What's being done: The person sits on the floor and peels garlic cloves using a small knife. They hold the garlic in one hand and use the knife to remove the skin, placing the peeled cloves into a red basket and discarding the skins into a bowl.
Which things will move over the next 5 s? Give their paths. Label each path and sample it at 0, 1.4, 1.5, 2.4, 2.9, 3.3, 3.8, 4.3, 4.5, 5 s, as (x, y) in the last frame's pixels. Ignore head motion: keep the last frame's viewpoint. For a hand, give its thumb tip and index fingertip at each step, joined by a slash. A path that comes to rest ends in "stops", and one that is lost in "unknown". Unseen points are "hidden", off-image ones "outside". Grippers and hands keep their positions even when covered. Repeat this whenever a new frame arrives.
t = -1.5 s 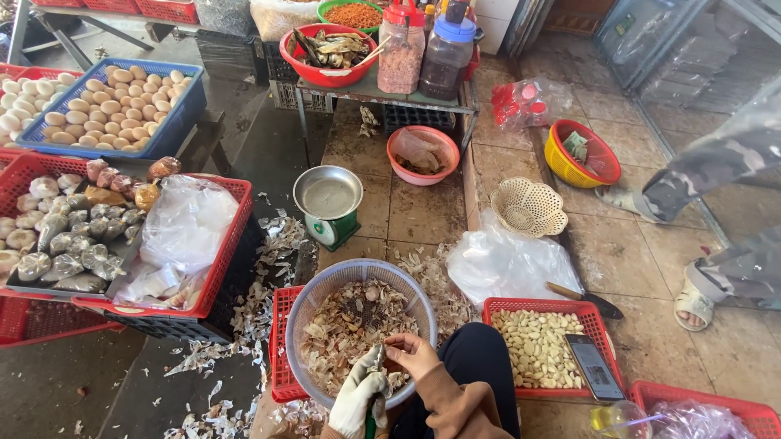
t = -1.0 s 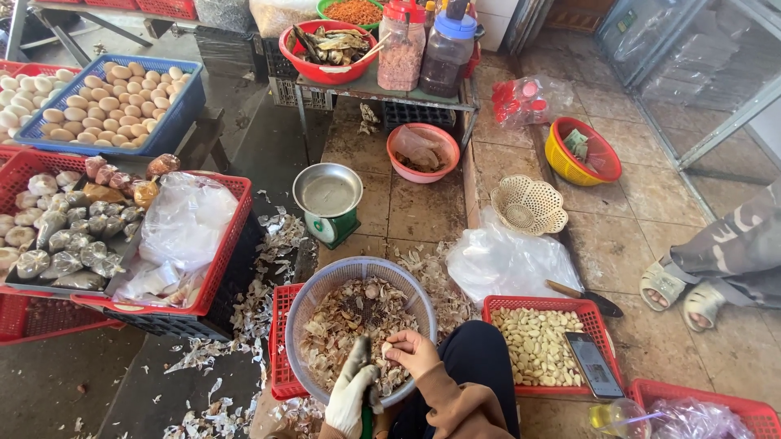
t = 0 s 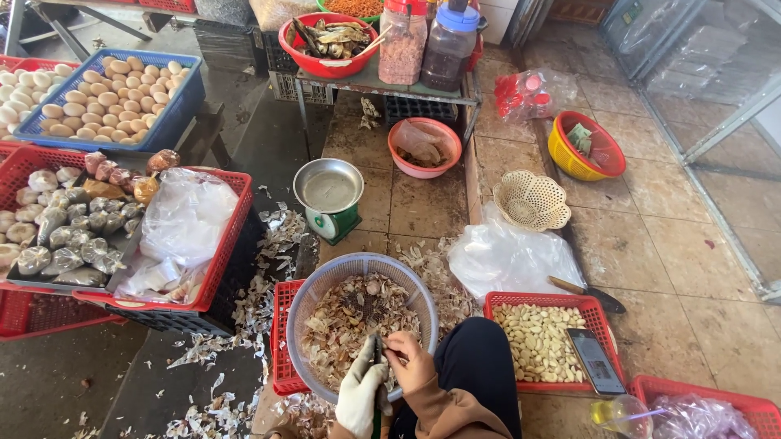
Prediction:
small green-handled knife: (378, 385) (345, 388) (346, 387) (371, 385) (364, 390) (359, 388) (371, 385) stops
left hand: (380, 368)/(371, 341) (343, 362)/(330, 339) (345, 364)/(335, 337) (373, 370)/(368, 343) (366, 366)/(365, 347) (360, 365)/(362, 336) (374, 371)/(371, 339) (362, 359)/(365, 341) (369, 368)/(367, 339) (367, 371)/(372, 341)
right hand: (386, 356)/(390, 339) (380, 346)/(371, 342) (372, 347)/(369, 340) (379, 351)/(379, 341) (374, 348)/(370, 339) (377, 355)/(371, 342) (382, 341)/(379, 328) (373, 349)/(371, 338) (377, 343)/(370, 330) (381, 347)/(370, 334)

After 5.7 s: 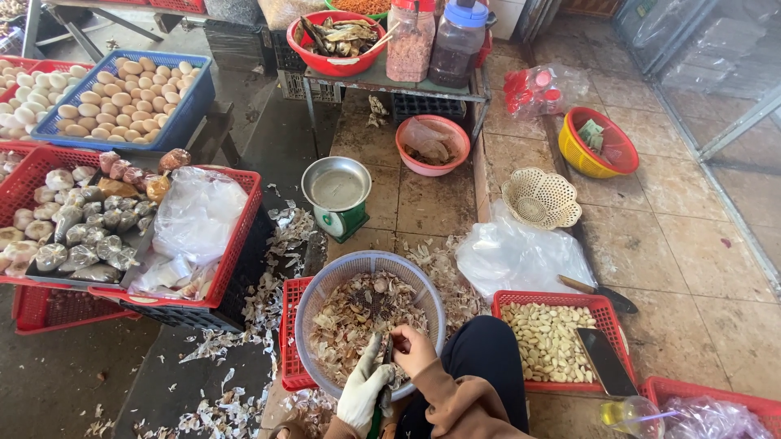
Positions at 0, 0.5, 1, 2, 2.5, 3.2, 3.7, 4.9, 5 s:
small green-handled knife: (384, 382) (371, 389) (370, 383) (391, 379) (370, 389) (373, 389) (380, 390) stops
left hand: (388, 368)/(375, 338) (373, 359)/(369, 334) (368, 358)/(369, 332) (394, 384)/(393, 347) (372, 360)/(363, 333) (382, 369)/(373, 334) (382, 367)/(382, 342) (377, 363)/(372, 335) (386, 374)/(377, 337)
right hand: (393, 353)/(388, 335) (390, 348)/(389, 339) (487, 307)/(479, 292) (400, 344)/(395, 344) (395, 355)/(385, 347) (396, 349)/(389, 342) (390, 351)/(389, 338) (402, 343)/(397, 341) (403, 341)/(402, 340)

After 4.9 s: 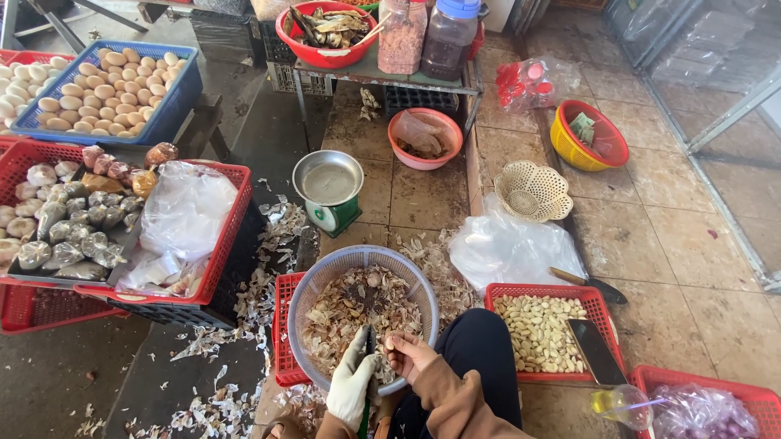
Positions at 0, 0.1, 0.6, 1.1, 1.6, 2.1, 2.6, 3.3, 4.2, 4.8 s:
small green-handled knife: (369, 379) (373, 381) (378, 382) (378, 383) (383, 379) (372, 380) (366, 379) (337, 374) (372, 372) (368, 377)
left hand: (371, 359)/(366, 331) (380, 370)/(371, 333) (385, 372)/(375, 334) (384, 368)/(381, 338) (389, 377)/(386, 339) (381, 370)/(374, 332) (368, 358)/(359, 333) (333, 351)/(315, 330) (374, 367)/(363, 336) (373, 364)/(367, 337)
right hand: (396, 339)/(391, 336) (397, 337)/(396, 336) (398, 334)/(396, 335) (395, 339)/(389, 337) (400, 336)/(394, 333) (399, 337)/(395, 334) (407, 336)/(395, 334) (368, 315)/(359, 313) (382, 334)/(376, 329) (383, 343)/(377, 338)

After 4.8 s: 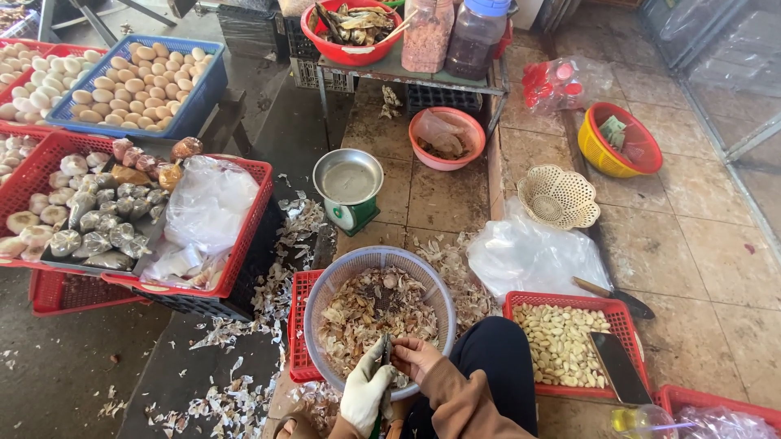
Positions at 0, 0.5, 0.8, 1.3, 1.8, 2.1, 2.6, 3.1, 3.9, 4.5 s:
garlic clove: (392, 346) (391, 353) (397, 339) (403, 345) (396, 343) (396, 344) (398, 346) (404, 333) (397, 356) (405, 341)
left hand: (388, 371)/(383, 342) (380, 369)/(377, 335) (395, 383)/(386, 341) (396, 390)/(395, 348) (396, 383)/(380, 335) (392, 383)/(386, 346) (389, 377)/(384, 342) (374, 365)/(368, 337) (378, 368)/(373, 337) (396, 385)/(393, 349)
right hand: (397, 348)/(392, 343) (397, 356)/(388, 345) (403, 341)/(395, 330) (407, 345)/(395, 337) (405, 344)/(393, 335) (403, 349)/(394, 339) (398, 358)/(393, 339) (408, 338)/(408, 325) (403, 353)/(392, 342) (409, 345)/(406, 338)

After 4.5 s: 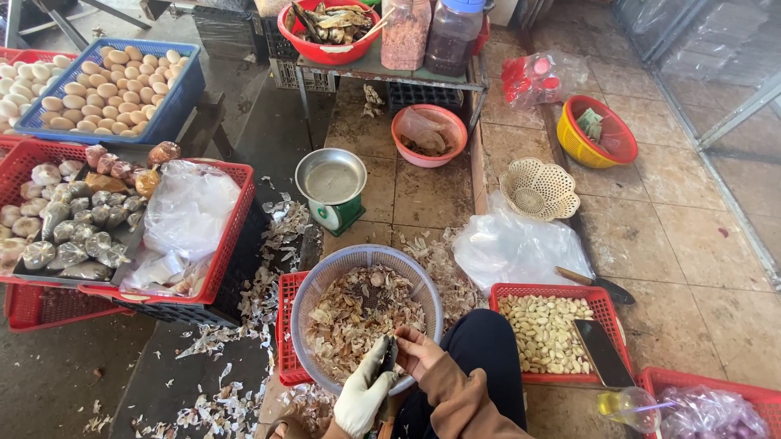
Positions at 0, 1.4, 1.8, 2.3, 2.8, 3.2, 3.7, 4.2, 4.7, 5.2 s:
small green-handled knife: (382, 378) (352, 378) (379, 376) (370, 385) (358, 383) (373, 385) (370, 387) (365, 385) (376, 376) (358, 380)
left hand: (388, 379)/(384, 344) (354, 356)/(343, 324) (384, 377)/(374, 336) (369, 368)/(377, 340) (356, 359)/(351, 330) (379, 370)/(373, 338) (371, 366)/(371, 336) (367, 359)/(360, 329) (381, 376)/(378, 340) (360, 358)/(351, 329)
right hand: (400, 339)/(397, 332) (377, 346)/(372, 338) (391, 331)/(389, 331) (384, 340)/(383, 336) (384, 344)/(382, 336) (386, 343)/(385, 337) (385, 344)/(382, 339) (385, 349)/(378, 331) (393, 339)/(390, 331) (459, 305)/(451, 304)

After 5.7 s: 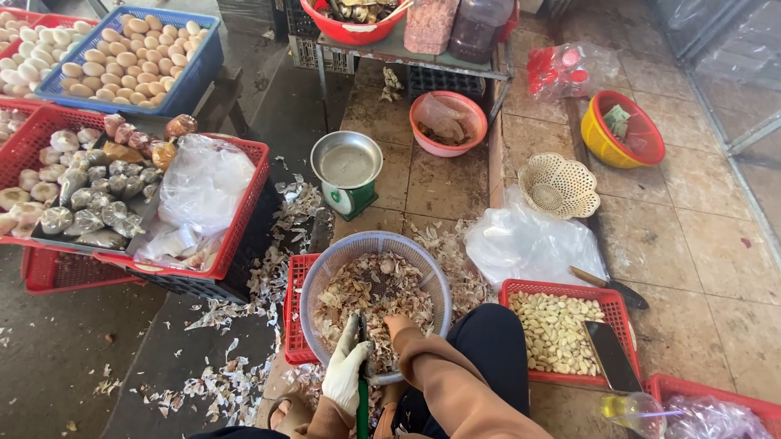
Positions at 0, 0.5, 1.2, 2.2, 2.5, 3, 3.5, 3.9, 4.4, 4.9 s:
small green-handled knife: (362, 368) (385, 372) (378, 377) (389, 375) (385, 377) (389, 375) (380, 375) (392, 371) (372, 372) (390, 369)
left hand: (365, 348)/(356, 317) (391, 361)/(385, 327) (376, 355)/(382, 342) (397, 366)/(395, 331) (388, 361)/(391, 329) (394, 363)/(389, 329) (381, 352)/(386, 332) (399, 373)/(394, 324) (378, 350)/(368, 316) (396, 370)/(395, 332)
right hand: (391, 326)/(386, 323) (395, 336)/(392, 325) (392, 338)/(393, 334) (404, 335)/(400, 326) (405, 334)/(400, 321) (401, 345)/(397, 325) (400, 342)/(395, 319) (408, 327)/(401, 320) (402, 337)/(394, 332) (408, 334)/(402, 329)

